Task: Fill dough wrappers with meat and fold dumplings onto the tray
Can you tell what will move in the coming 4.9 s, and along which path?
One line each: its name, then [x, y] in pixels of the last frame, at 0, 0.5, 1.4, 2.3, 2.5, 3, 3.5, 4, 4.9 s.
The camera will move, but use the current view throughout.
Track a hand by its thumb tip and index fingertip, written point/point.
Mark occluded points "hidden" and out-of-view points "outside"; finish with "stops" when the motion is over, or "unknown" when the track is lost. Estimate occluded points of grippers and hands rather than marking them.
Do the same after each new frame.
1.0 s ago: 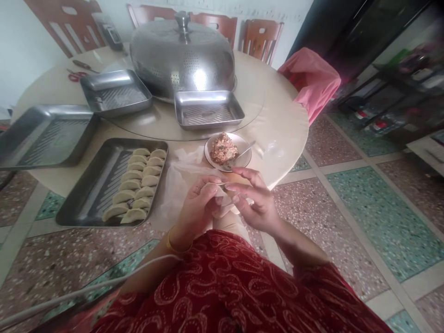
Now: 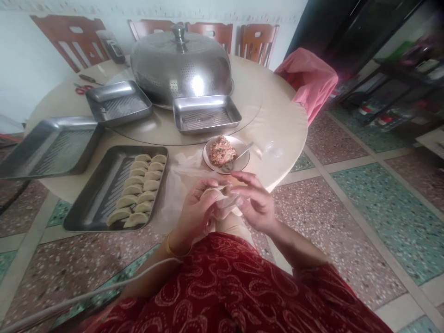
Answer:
folded dumpling: [218, 192] [222, 197] [224, 193] [231, 195] [232, 195] [235, 193] stops
left hand: [223, 193]/[214, 189] [225, 198]/[221, 196] [229, 193]/[225, 188] [235, 195]/[233, 193] [238, 197]/[236, 195] [239, 193]/[234, 191] [238, 193]/[236, 189] [240, 192]/[239, 191] [243, 190]/[239, 190]
right hand: [233, 200]/[227, 193] [234, 190]/[230, 189] [236, 196]/[225, 189] [243, 188]/[240, 190] [243, 189]/[239, 191] [246, 193]/[238, 190] [247, 191]/[246, 191] [251, 189]/[244, 191] [245, 196]/[239, 189]

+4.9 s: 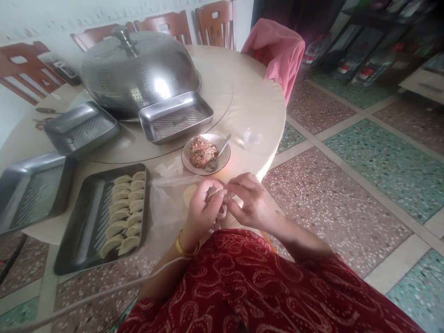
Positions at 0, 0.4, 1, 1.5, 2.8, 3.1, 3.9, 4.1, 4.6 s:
folded dumpling: [218, 193] [218, 191] [226, 195] [252, 210] hidden [259, 214] stops
left hand: [223, 190]/[221, 191] [220, 186]/[220, 188] [223, 188]/[224, 191] [253, 210]/[257, 206] [268, 218]/[266, 218] [266, 218]/[268, 210] [257, 208]/[257, 207] [256, 212]/[257, 212] [258, 216]/[258, 218]
right hand: [226, 197]/[219, 191] [226, 195]/[221, 185] [255, 184]/[237, 170] [249, 175]/[225, 172] [250, 178]/[235, 183] [250, 179]/[233, 180] [253, 179]/[232, 175] [251, 181]/[230, 175] [249, 182]/[229, 176]

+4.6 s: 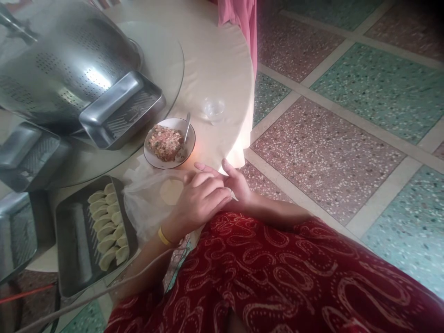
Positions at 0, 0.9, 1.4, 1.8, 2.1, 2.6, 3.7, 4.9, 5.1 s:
folded dumpling: [232, 195] [230, 191] [229, 190] [228, 191] [228, 188] [225, 191] hidden [63, 216] [84, 208]
left hand: [229, 197]/[230, 199] [223, 193]/[222, 190] [219, 193]/[216, 189] [217, 195]/[215, 195] [214, 197]/[212, 202] [215, 195]/[212, 195] [216, 207]/[213, 191] [59, 222]/[63, 212] [80, 212]/[85, 204]
right hand: [220, 162]/[194, 164] [232, 153]/[203, 156] [235, 152]/[206, 153] [236, 151]/[207, 152] [238, 150]/[209, 147] [230, 154]/[202, 153] [207, 166]/[182, 172] [174, 176]/[161, 182] [178, 171]/[166, 173]

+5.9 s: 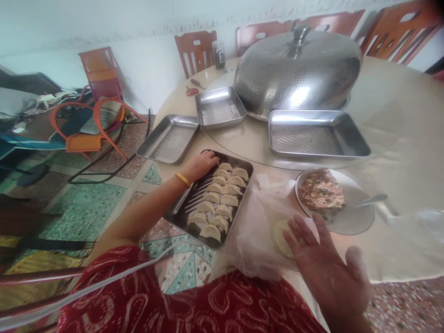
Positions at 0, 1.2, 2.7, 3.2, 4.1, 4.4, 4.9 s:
round dough wrapper: [291, 232] [291, 232] [294, 230] [295, 231] [296, 231] [286, 221] [295, 239]
left hand: [216, 163]/[217, 162] [279, 257]/[285, 253] [294, 243]/[291, 244] [296, 244]/[291, 245] [293, 233]/[287, 236] [283, 229]/[283, 232] [271, 211]/[310, 219]
right hand: [359, 242]/[314, 216] [329, 265]/[319, 256] [297, 252]/[290, 244] [298, 257]/[292, 248] [301, 244]/[295, 232] [291, 214]/[290, 215] [308, 262]/[300, 259]

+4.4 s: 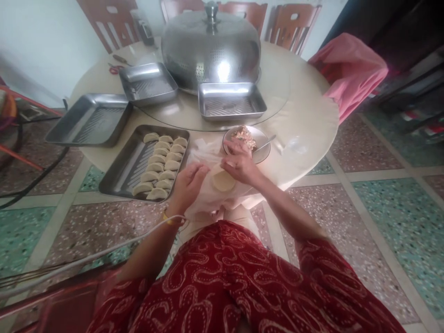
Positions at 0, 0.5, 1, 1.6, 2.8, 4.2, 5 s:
round dough wrapper: [216, 167] [216, 173] [232, 185] [232, 186] [225, 190] [237, 189] [233, 185]
left hand: [208, 168]/[211, 173] [197, 158]/[224, 156] [224, 173]/[243, 166] [228, 177]/[242, 166] [211, 176]/[226, 169] [224, 174]/[244, 175] [222, 174]/[238, 172]
right hand: [221, 163]/[221, 165] [225, 185]/[222, 186] [244, 180]/[244, 182] [243, 181]/[243, 182] [237, 182]/[239, 183] [251, 189]/[250, 193] [247, 188]/[246, 191]

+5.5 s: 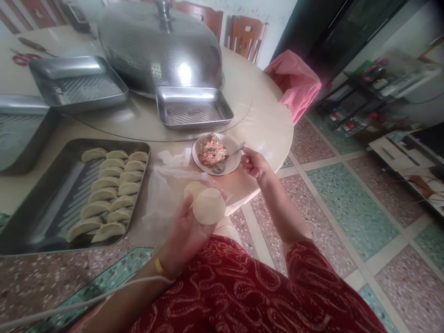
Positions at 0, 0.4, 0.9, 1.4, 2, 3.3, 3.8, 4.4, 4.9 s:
metal spoon: [232, 154] [232, 161] [230, 160] [232, 168] [234, 170] [237, 163] [240, 169] [236, 160] [235, 159]
right hand: [239, 145]/[247, 154] [239, 152]/[239, 156] [239, 170]/[233, 168] [242, 177]/[235, 175] [246, 177]/[238, 175] [252, 170]/[243, 173] [253, 170]/[248, 171] [256, 153]/[251, 155] [253, 158]/[251, 159]

